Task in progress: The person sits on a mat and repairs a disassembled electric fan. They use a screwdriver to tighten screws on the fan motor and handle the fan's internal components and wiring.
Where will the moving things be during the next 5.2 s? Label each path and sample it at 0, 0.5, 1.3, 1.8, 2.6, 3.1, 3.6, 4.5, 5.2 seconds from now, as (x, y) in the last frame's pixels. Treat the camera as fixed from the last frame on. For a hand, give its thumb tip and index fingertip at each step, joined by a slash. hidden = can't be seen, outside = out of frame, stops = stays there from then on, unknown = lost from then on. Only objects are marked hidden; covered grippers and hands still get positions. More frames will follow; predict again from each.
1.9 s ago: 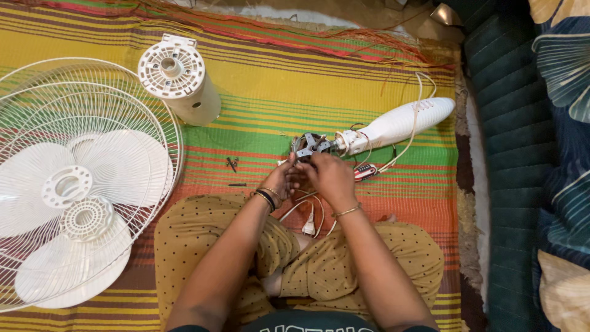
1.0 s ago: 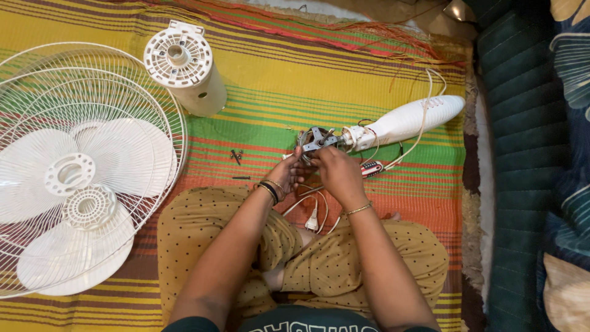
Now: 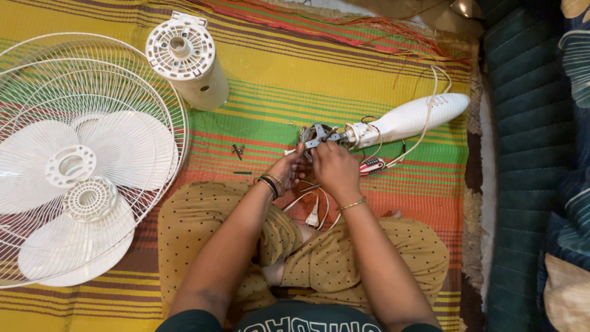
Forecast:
right hand: (312, 151)/(321, 154) (314, 153)/(324, 154) (315, 165)/(325, 158) (319, 166)/(326, 162) (315, 160)/(329, 166) (316, 166)/(324, 164) (319, 164)/(324, 161) (316, 167)/(326, 160) (312, 160)/(324, 167)

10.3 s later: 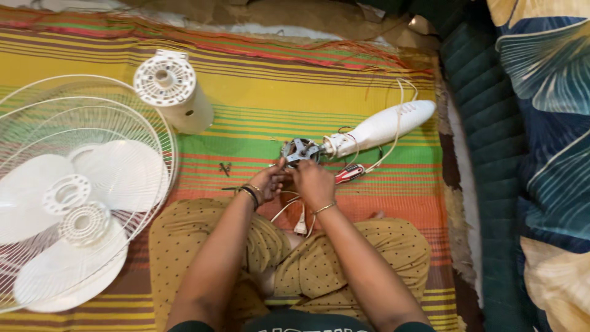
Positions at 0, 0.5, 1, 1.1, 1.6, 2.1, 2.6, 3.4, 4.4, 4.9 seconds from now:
left hand: (282, 160)/(289, 174) (289, 170)/(288, 177) (291, 173)/(290, 179) (291, 173)/(291, 178) (287, 175)/(288, 177) (291, 176)/(286, 181) (294, 174)/(287, 180) (289, 173)/(286, 167) (284, 159)/(282, 149) (286, 160)/(277, 150)
right hand: (292, 170)/(302, 172) (293, 170)/(302, 169) (293, 170)/(300, 171) (293, 171)/(303, 171) (287, 172)/(300, 168) (295, 175)/(296, 163) stops

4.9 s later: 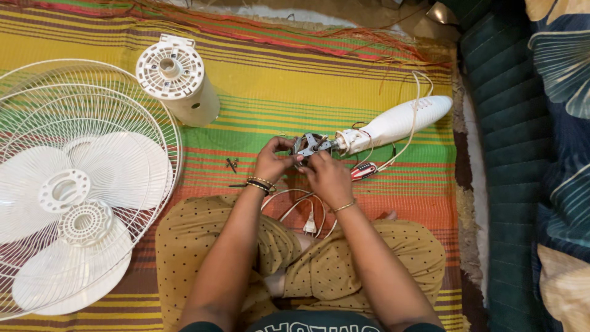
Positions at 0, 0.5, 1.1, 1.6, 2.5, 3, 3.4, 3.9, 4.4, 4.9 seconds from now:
right hand: (301, 168)/(313, 165) (305, 172)/(310, 164) (302, 169)/(314, 168) (302, 168)/(313, 169) (305, 175)/(309, 169) (307, 171)/(310, 170) (304, 169)/(307, 169) (304, 173)/(309, 173) (316, 179)/(314, 174) (311, 176)/(311, 170)

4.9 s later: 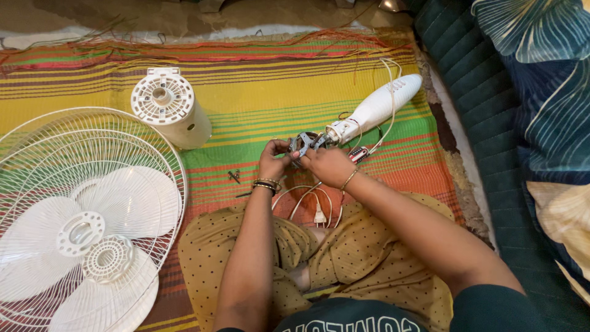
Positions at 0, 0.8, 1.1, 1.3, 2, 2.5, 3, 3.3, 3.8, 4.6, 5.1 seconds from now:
left hand: (297, 154)/(288, 146) (297, 154)/(287, 145) (297, 155)/(288, 146) (296, 154)/(287, 146) (294, 153)/(285, 145) (292, 154)/(279, 140) (292, 150)/(281, 143) (292, 150)/(281, 144) (292, 151)/(282, 144) (292, 149)/(284, 142) (305, 165)/(306, 156)
right hand: (312, 165)/(311, 161) (310, 169)/(309, 164) (310, 167)/(311, 165) (304, 167)/(315, 164) (303, 162)/(310, 161) (302, 163)/(313, 156) (302, 160)/(314, 155) (304, 162)/(306, 154) (306, 162)/(306, 155) (304, 161)/(304, 158) (327, 146)/(334, 145)

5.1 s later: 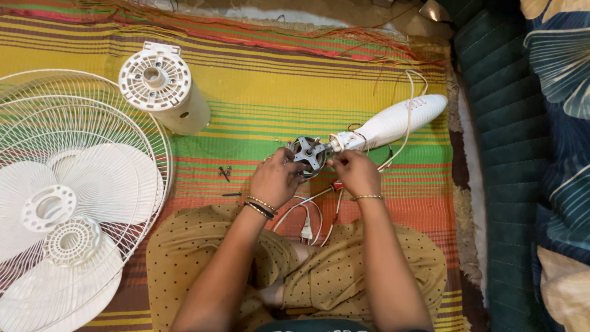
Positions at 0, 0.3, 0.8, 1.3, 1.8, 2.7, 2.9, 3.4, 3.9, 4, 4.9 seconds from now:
screwdriver with stars-and-stripes handle: (337, 185) (337, 185) (337, 185) (344, 189) (387, 188) (403, 73) (400, 69) (405, 64) (424, 12) outside (486, 68)
left hand: (301, 180)/(304, 170) (297, 175)/(300, 172) (304, 170)/(293, 168) (298, 175)/(305, 168) (303, 180)/(294, 167) (302, 173)/(293, 171) (304, 174)/(295, 167) (302, 174)/(295, 171) (314, 175)/(303, 142) (314, 175)/(303, 141) (312, 179)/(301, 143)
right hand: (330, 162)/(338, 161) (326, 163)/(332, 161) (335, 161)/(335, 160) (340, 167)/(371, 168) (379, 156)/(410, 149) (369, 126)/(409, 92) (370, 126)/(410, 95) (369, 125)/(411, 93) (359, 125)/(378, 89) (363, 127)/(373, 94) (359, 149)/(353, 133)

